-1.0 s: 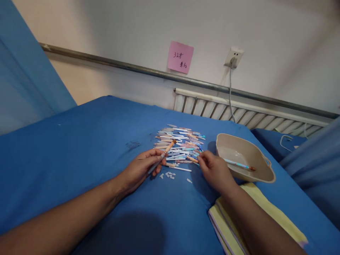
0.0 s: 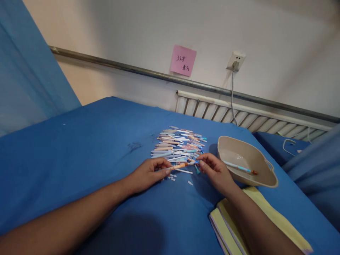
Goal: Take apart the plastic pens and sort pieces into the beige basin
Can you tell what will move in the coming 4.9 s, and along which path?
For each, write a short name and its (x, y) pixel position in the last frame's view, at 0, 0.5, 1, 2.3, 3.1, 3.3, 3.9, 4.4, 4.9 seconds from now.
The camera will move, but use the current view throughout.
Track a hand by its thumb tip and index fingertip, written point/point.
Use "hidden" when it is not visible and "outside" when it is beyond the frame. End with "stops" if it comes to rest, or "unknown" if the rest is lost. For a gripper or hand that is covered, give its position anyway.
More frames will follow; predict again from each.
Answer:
orange pen with translucent barrel: (173, 168) (173, 169) (174, 170) (175, 173) (175, 173) (176, 167) (248, 144) (238, 151) (237, 155)
small blue pen topper: (197, 162) (194, 164) (192, 165) (195, 166) (195, 166) (195, 159) (274, 149) (253, 157) (253, 161)
left hand: (173, 172)/(173, 172) (173, 173)/(174, 173) (173, 174)/(175, 174) (176, 175)/(175, 178) (176, 175)/(174, 179) (176, 171)/(175, 174) (242, 145)/(238, 146) (232, 151)/(230, 150) (231, 152)/(232, 152)
right hand: (200, 163)/(197, 161) (198, 164)/(194, 162) (198, 166)/(193, 163) (206, 160)/(195, 161) (198, 161)/(195, 163) (202, 153)/(195, 157) (188, 163)/(184, 161) (187, 165)/(182, 158) (187, 167)/(182, 161)

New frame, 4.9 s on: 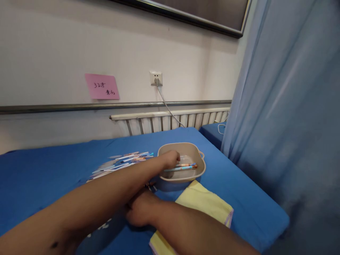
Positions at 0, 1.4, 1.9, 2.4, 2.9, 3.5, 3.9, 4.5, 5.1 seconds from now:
orange pen with translucent barrel: (180, 165) (174, 179) stops
small blue pen topper: (193, 164) (188, 177) stops
peach pen barrel: hidden (100, 225) (98, 226) (85, 218) (82, 225) (77, 231) stops
left hand: (177, 163)/(179, 163) (86, 240)/(93, 235) (86, 231)/(95, 223) (91, 218)/(97, 214) (81, 227)/(86, 223) (73, 231)/(80, 225) (69, 230)/(77, 225) (73, 229)/(81, 223) (66, 248)/(64, 248)
right hand: (123, 212)/(118, 207) (127, 211)/(125, 214) (135, 214)/(132, 212) (131, 214)/(128, 214) (133, 215)/(129, 217) (132, 215)/(130, 218) (130, 216)/(130, 217) (131, 211)/(131, 212) (132, 213)/(131, 214)

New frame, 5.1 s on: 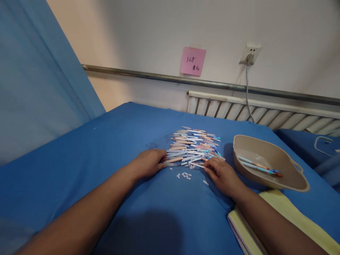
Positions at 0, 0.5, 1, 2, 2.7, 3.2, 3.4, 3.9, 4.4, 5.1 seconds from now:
translucent pen barrel: (169, 165) (170, 165) (171, 163) (174, 158) (165, 161) hidden hidden hidden hidden hidden
peach pen barrel: (175, 160) (175, 160) (177, 161) (180, 163) stops
left hand: (166, 165)/(164, 164) (166, 163)/(164, 164) (168, 164)/(169, 165) (176, 162)/(177, 161) (166, 163)/(166, 162) (174, 172)/(175, 171) (177, 174)/(177, 173) (178, 174)/(178, 172) (179, 173)/(179, 172) (181, 171)/(180, 174)

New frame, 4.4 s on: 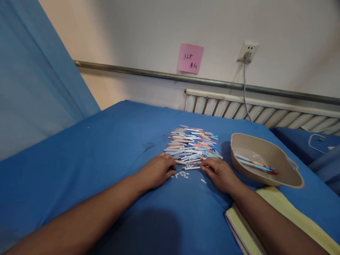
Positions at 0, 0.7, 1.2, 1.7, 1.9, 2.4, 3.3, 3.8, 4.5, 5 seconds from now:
translucent pen barrel: hidden hidden hidden (160, 165) (160, 166) (172, 161) (175, 167) (183, 173) (180, 168) (177, 166)
left hand: (177, 173)/(176, 172) (178, 171)/(177, 173) (179, 168)/(178, 170) (165, 156)/(165, 157) (161, 169)/(161, 165) (172, 164)/(172, 163) (179, 170)/(179, 168) (188, 176)/(190, 176) (183, 161)/(188, 166) (180, 157)/(185, 164)
right hand: (203, 168)/(200, 169) (200, 169)/(198, 171) (199, 171)/(196, 173) (201, 167)/(198, 169) (201, 168)/(198, 169) (201, 167)/(198, 168) (199, 170)/(194, 170) (195, 172)/(192, 174) (200, 165)/(199, 170) (202, 163)/(201, 169)

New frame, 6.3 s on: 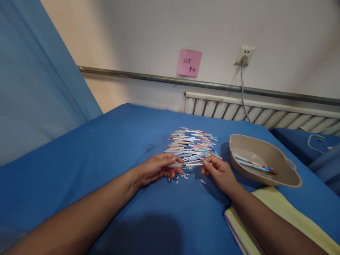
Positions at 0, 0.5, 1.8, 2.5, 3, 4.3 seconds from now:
translucent pen barrel: (175, 165) (175, 165) (176, 164) (175, 166) (175, 169) (179, 173)
left hand: (178, 157)/(183, 162) (178, 158)/(183, 162) (179, 162)/(182, 162) (178, 160)/(182, 163) (179, 165)/(184, 166) (184, 173)/(189, 169)

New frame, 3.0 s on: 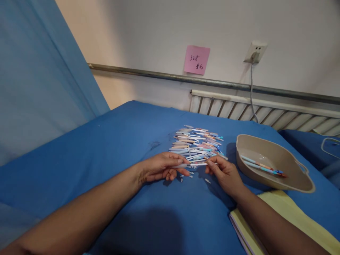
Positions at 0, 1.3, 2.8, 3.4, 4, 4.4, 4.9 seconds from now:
translucent pen barrel: (180, 166) (183, 170) (176, 154) (175, 154) (175, 154) (177, 157) (180, 162)
left hand: (184, 162)/(189, 164) (189, 170)/(193, 167) (184, 161)/(181, 156) (182, 158)/(180, 154) (183, 159)/(180, 155) (185, 163)/(182, 160) (187, 168)/(186, 164)
right hand: (208, 162)/(206, 168) (207, 164)/(202, 164) (206, 165)/(204, 168) (206, 164)/(205, 167) (206, 165)/(204, 168) (204, 166)/(202, 169) (201, 169)/(199, 174)

